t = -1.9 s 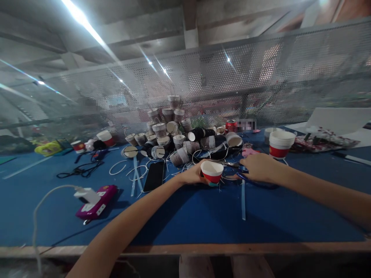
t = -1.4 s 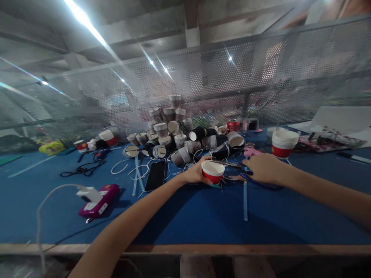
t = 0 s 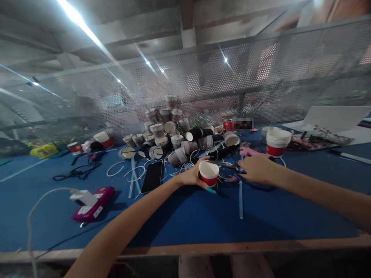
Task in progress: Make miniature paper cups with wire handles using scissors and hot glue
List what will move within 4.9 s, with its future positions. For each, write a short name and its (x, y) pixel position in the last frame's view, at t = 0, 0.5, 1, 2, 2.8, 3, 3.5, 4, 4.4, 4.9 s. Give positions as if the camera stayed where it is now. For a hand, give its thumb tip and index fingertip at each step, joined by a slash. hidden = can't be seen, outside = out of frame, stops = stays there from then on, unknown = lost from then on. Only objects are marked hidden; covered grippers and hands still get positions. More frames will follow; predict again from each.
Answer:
left hand: (210, 189)/(214, 159) (209, 186)/(212, 163) (209, 187)/(212, 158) (205, 187)/(212, 166) (205, 187)/(210, 165) (206, 186)/(211, 166) (205, 186)/(210, 166) (205, 187)/(213, 167) (209, 188)/(211, 160) (207, 186)/(212, 162)
right hand: (236, 172)/(242, 169) (234, 172)/(240, 168) (237, 171)/(243, 169) (228, 172)/(237, 167) (234, 170)/(240, 169) (232, 173)/(239, 167) (232, 170)/(238, 167) (229, 169)/(234, 165) (230, 170)/(237, 165) (230, 170)/(237, 167)

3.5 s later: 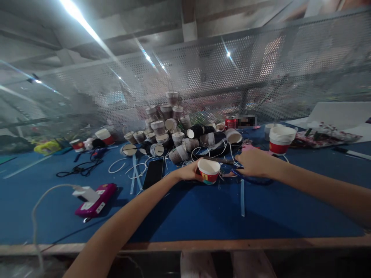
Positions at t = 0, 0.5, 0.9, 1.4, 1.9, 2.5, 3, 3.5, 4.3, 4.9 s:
red paper cup: (209, 171) (209, 171) (208, 171) (209, 171) (206, 163) (202, 159) (205, 162) (208, 165) stops
blue-handled scissors: (237, 168) (234, 164) (236, 165) (236, 167) (240, 153) (242, 150) (240, 160) (241, 165) (238, 168) (241, 156)
left hand: (206, 183)/(211, 163) (206, 184)/(214, 164) (209, 185)/(212, 157) (208, 183)/(213, 160) (206, 167)/(208, 156) (208, 161)/(205, 154) (216, 172)/(204, 158) (217, 175)/(206, 161) (219, 180)/(209, 160) (216, 178)/(206, 159)
right hand: (233, 168)/(239, 164) (230, 167)/(236, 162) (231, 167)/(238, 163) (231, 167)/(238, 165) (237, 141)/(238, 161) (239, 141)/(238, 158) (230, 163)/(239, 166) (233, 169)/(245, 169) (235, 169)/(239, 165) (239, 158)/(243, 158)

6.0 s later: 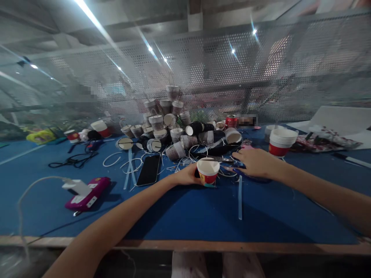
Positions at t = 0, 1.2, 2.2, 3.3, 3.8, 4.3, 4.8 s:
left hand: (209, 186)/(213, 165) (210, 184)/(210, 161) (209, 182)/(212, 162) (208, 184)/(210, 160) (211, 184)/(211, 158) (210, 183)/(211, 160) (209, 184)/(213, 161)

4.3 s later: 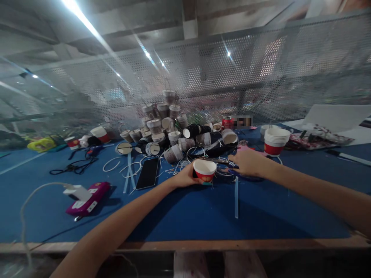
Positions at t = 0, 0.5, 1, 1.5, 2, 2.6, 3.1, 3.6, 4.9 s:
red paper cup: (205, 171) (204, 172) (206, 170) (204, 167) (156, 140) (160, 151) stops
blue-handled scissors: (232, 165) (230, 167) (239, 146) (250, 151) (254, 153) (252, 150) (249, 159) stops
black wrapped cup with wire handle: hidden hidden hidden hidden hidden hidden hidden (189, 131) (192, 163)
left hand: (206, 184)/(208, 161) (205, 185)/(209, 163) (207, 186)/(205, 156) (207, 180)/(202, 157) (163, 148)/(153, 141) (163, 145)/(159, 134) (193, 133)/(189, 125) (196, 135)/(186, 128) (192, 173)/(184, 155)
right hand: (227, 168)/(232, 162) (227, 166)/(224, 159) (234, 146)/(242, 149) (249, 151)/(255, 156) (253, 155)/(256, 158) (248, 155)/(258, 152) (220, 174)/(210, 163) (206, 190)/(196, 175) (215, 118)/(216, 120)

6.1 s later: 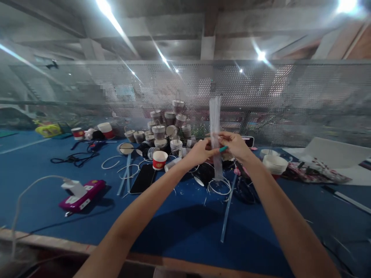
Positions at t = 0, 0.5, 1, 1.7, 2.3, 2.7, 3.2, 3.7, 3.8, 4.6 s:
blue-handled scissors: (244, 188) (244, 188) (244, 188) (244, 188) (244, 188) (244, 188) (244, 188) (244, 188) (244, 188) (254, 169)
bundle of clear glue sticks: (216, 138) (213, 142) (214, 140) (209, 154) (205, 153) (203, 145) (201, 141) (192, 133) (191, 133) (191, 131)
left hand: (220, 151)/(217, 145) (214, 152)/(211, 147) (208, 146)/(204, 139) (213, 156)/(210, 139) (211, 160)/(205, 139) (205, 151)/(207, 139) (208, 154)/(208, 142) (205, 151)/(202, 138) (205, 151)/(203, 138) (200, 139)/(199, 131)
right hand: (215, 138)/(212, 136) (214, 138)/(215, 141) (217, 143)/(217, 148) (211, 148)/(211, 151) (208, 148)/(209, 151) (210, 143)/(214, 148) (206, 156)/(207, 155) (242, 156)/(251, 165) (254, 167)/(264, 175) (244, 168)/(247, 177)

